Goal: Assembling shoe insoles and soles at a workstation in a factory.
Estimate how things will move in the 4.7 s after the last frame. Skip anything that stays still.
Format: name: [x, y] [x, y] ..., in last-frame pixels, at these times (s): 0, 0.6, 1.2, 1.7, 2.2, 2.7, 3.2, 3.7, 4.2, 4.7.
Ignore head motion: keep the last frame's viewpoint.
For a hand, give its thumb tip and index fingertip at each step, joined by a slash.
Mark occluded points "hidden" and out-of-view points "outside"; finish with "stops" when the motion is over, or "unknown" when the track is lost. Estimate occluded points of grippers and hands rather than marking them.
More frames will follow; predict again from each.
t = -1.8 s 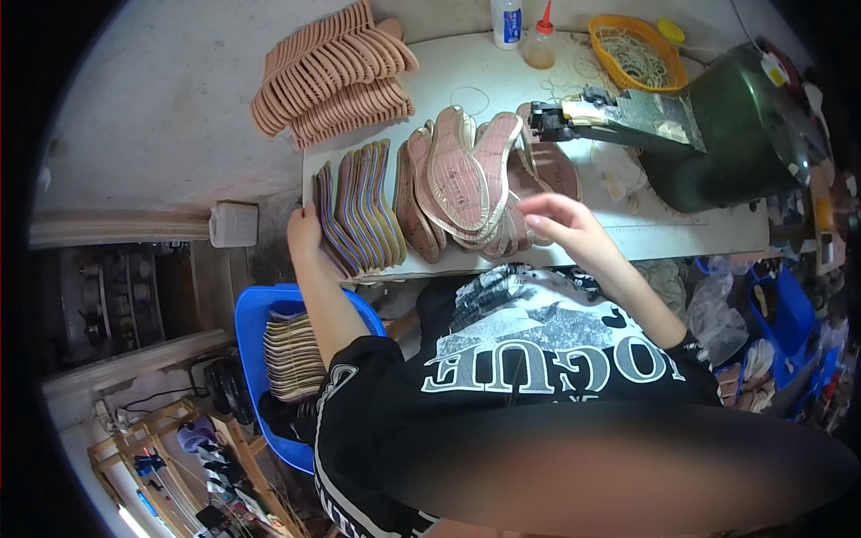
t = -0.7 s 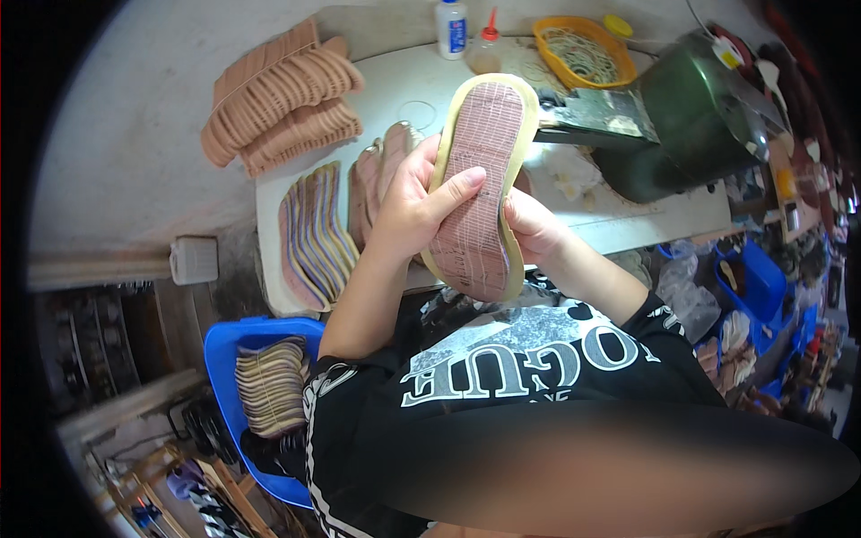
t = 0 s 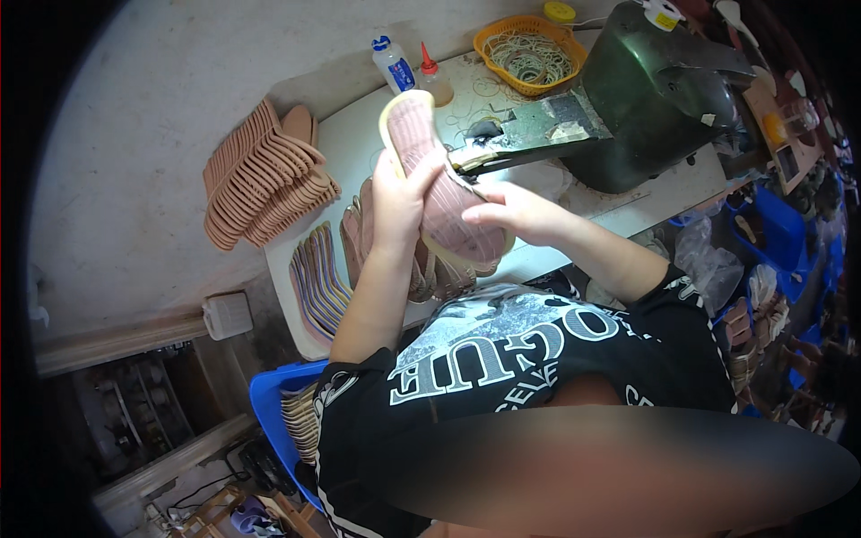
pink insole with gold edge trim: [441, 188] [431, 190] [450, 211] [456, 182] [456, 165] [443, 164] [427, 158] [416, 192] [476, 211] [467, 188]
left hand: [439, 157]/[424, 142] [411, 164]/[407, 146] [476, 204]/[445, 178] [434, 134]/[425, 135] [447, 119]/[426, 127] [448, 167]/[456, 134] [438, 152]/[428, 145] [434, 157]/[420, 169] [459, 159]/[449, 200] [446, 149]/[430, 178]
right hand: [465, 217]/[448, 210] [497, 184]/[477, 233] [470, 229]/[470, 241] [480, 206]/[465, 201] [481, 214]/[467, 220] [465, 183]/[450, 189] [462, 160]/[445, 179] [463, 153]/[446, 170] [472, 189]/[468, 192] [488, 273]/[486, 278]

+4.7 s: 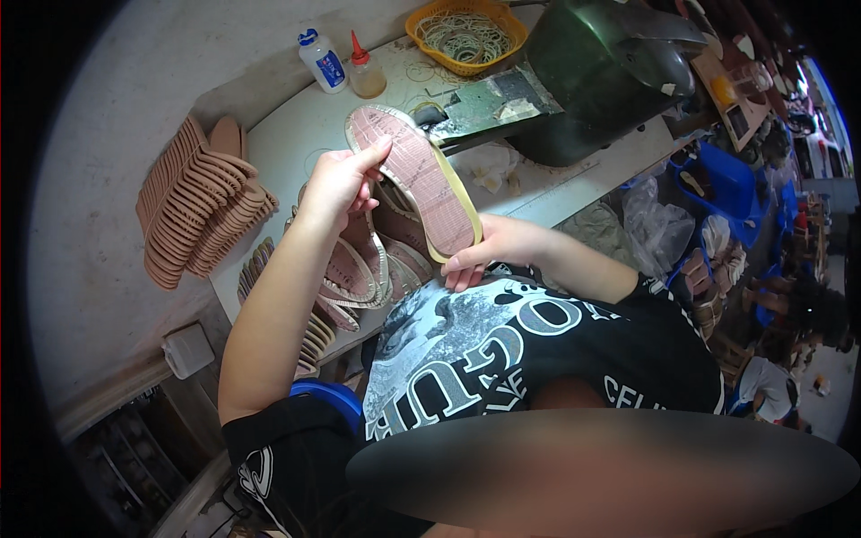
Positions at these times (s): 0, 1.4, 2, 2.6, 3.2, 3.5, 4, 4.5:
pink insole with gold edge trim: [417, 179] [359, 173] [378, 220] [441, 173] [341, 224] [335, 237] [312, 234] [356, 212]
left hand: [390, 140]/[375, 173] [390, 145]/[371, 155] [393, 153]/[388, 171] [396, 129]/[379, 167] [229, 275]/[243, 282] [257, 311]/[246, 324] [316, 247]/[302, 208] [366, 230]/[358, 210]
right hand: [450, 265]/[448, 271] [419, 139]/[400, 157] [412, 135]/[401, 152] [474, 173]/[467, 189] [356, 232]/[346, 234] [357, 250]/[350, 250] [370, 253]/[368, 230] [417, 229]/[422, 220]

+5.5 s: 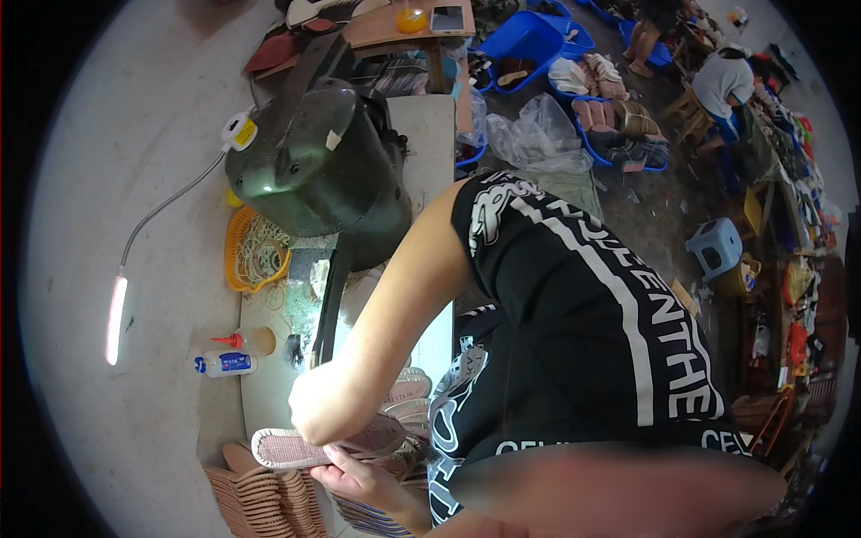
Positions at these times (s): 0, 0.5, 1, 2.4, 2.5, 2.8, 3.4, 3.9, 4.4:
pink insole with gold edge trim: [327, 445] [327, 457] [334, 445] [301, 415] [302, 415] [300, 419] [306, 405] [343, 393] [316, 384]
left hand: [322, 451]/[329, 446] [318, 456]/[297, 452] [349, 441]/[316, 434] [329, 415]/[295, 412] [328, 416]/[296, 413] [321, 416]/[294, 411] [327, 405]/[302, 407] [305, 398]/[317, 392] [281, 380]/[294, 393]
right hand: [338, 427]/[331, 418] [335, 452]/[336, 434] [345, 441]/[353, 426] [326, 403]/[325, 390] [325, 402]/[323, 391] [327, 402]/[325, 396] [330, 395]/[328, 382] [386, 381]/[395, 393] [320, 371]/[339, 388]

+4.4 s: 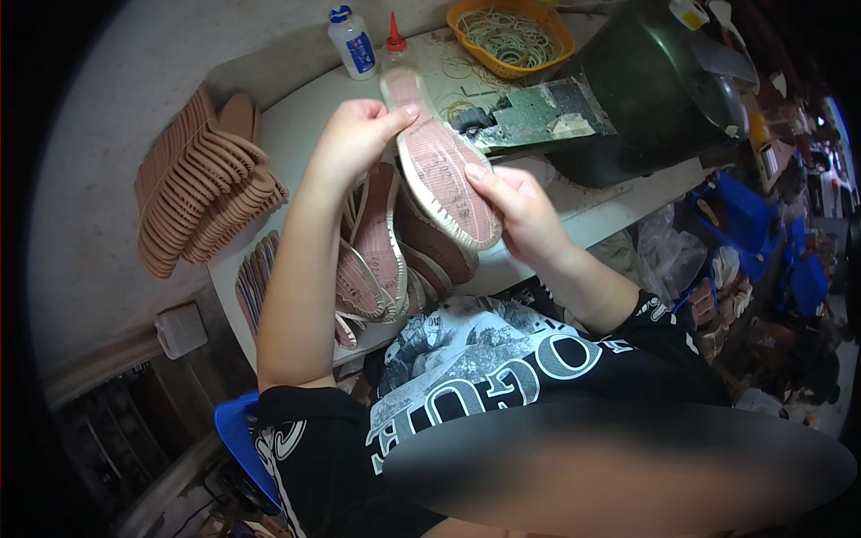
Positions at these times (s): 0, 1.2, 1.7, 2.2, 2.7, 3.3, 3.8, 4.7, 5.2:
pink insole with gold edge trim: [439, 161] [325, 225] [344, 213] [341, 200] [449, 180] [363, 248] [378, 257] stops
pink insole with gold edge trim: hidden hidden hidden hidden hidden hidden [256, 339] [483, 198] [436, 180]
left hand: [417, 114]/[402, 137] [366, 256]/[375, 230] [387, 249]/[391, 226] [369, 233]/[378, 223] [426, 143]/[412, 149] [256, 256]/[272, 262] [247, 318]/[229, 335] [486, 176]/[476, 153] [459, 159]/[425, 131]
right hand: [471, 164]/[459, 195] [417, 252]/[412, 237] [428, 249]/[427, 231] [444, 286]/[445, 279] [486, 231]/[469, 229] [396, 295]/[414, 297] [412, 315]/[431, 301] [490, 243]/[466, 240] [461, 209]/[451, 228]

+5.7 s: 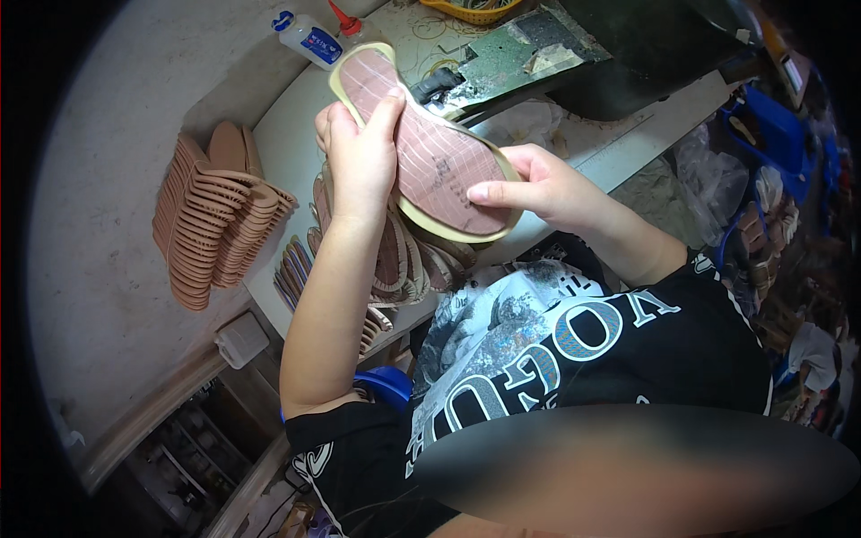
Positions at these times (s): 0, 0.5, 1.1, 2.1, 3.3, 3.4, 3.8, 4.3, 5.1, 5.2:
pink insole with gold edge trim: [424, 148] [421, 136] [399, 133] [401, 208] [400, 134] [397, 130] [373, 135] [377, 144] [360, 186] [360, 192]
left hand: [396, 94]/[377, 100] [389, 79]/[372, 94] [415, 136]/[386, 116] [405, 117]/[391, 157] [359, 79]/[344, 110] [348, 71]/[317, 81] [404, 129]/[389, 101] [410, 138]/[378, 133] [395, 130]/[388, 145] [393, 133]/[387, 147]
right hand: [473, 196]/[457, 190] [456, 193]/[438, 202] [443, 151]/[423, 177] [429, 140]/[416, 146] [429, 165]/[420, 183] [422, 157]/[412, 175] [422, 140]/[411, 171] [444, 128]/[425, 164] [416, 106]/[404, 137] [416, 105]/[405, 137]

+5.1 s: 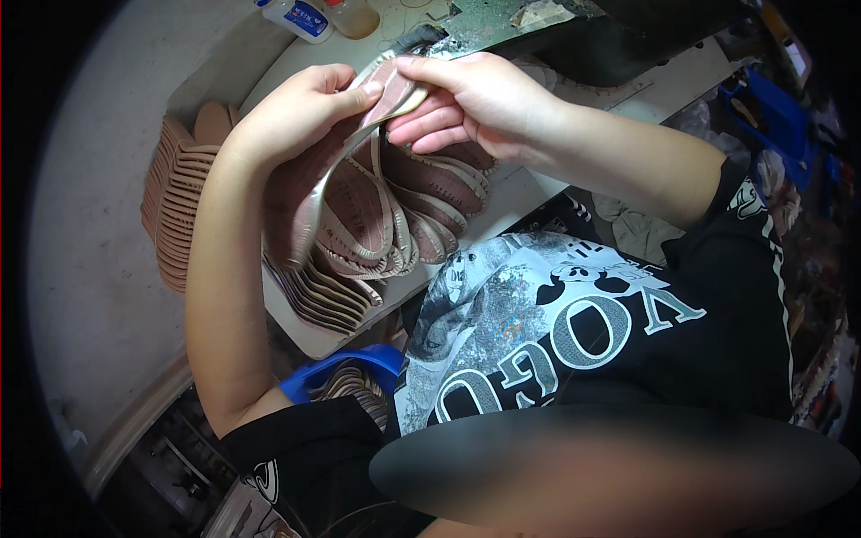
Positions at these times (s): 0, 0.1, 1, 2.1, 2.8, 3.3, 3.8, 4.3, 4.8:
pink insole with gold edge trim: [336, 148] [337, 156] [403, 109] [296, 260] [282, 256] [282, 256] [282, 256] [282, 256] hidden
pink insole with gold edge trim: hidden hidden hidden [269, 320] [265, 317] [401, 198] [361, 171] [382, 122] [376, 110]
left hand: [380, 88]/[373, 106] [379, 91]/[373, 109] [359, 40]/[338, 95] [267, 189]/[277, 172] [276, 307]/[247, 326] [376, 194]/[387, 164] [393, 144]/[350, 116] [352, 50]/[337, 61] [340, 33]/[330, 43]
right hand: [405, 58]/[392, 95] [405, 57]/[392, 95] [441, 101]/[425, 115] [361, 255]/[340, 196] [425, 238]/[406, 218] [416, 215]/[387, 204] [412, 202]/[423, 205] [435, 167]/[415, 168] [416, 168]/[401, 179]

